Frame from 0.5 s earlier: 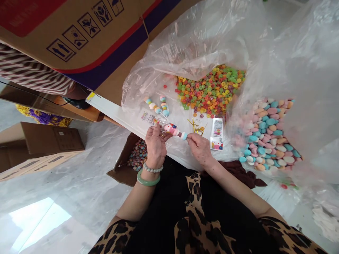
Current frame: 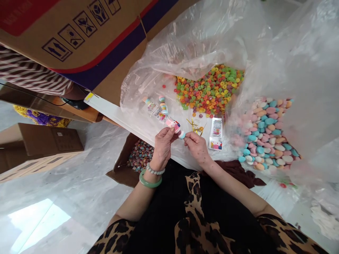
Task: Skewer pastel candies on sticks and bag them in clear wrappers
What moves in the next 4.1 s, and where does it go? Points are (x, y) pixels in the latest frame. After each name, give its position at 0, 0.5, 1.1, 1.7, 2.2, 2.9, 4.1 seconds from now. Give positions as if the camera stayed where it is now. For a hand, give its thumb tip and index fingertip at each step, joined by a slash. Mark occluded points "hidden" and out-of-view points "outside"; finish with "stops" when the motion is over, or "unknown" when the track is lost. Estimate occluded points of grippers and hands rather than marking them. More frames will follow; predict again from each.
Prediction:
clear printed candy wrapper: (163, 117) (161, 119) (165, 128) (166, 119) (172, 115) (169, 121) (166, 124)
left hand: (175, 128)/(175, 130) (169, 118)/(175, 119) (167, 122)/(171, 126) (174, 125)/(178, 126) (184, 130)/(183, 128) (172, 121)/(179, 124) (174, 122)/(175, 126)

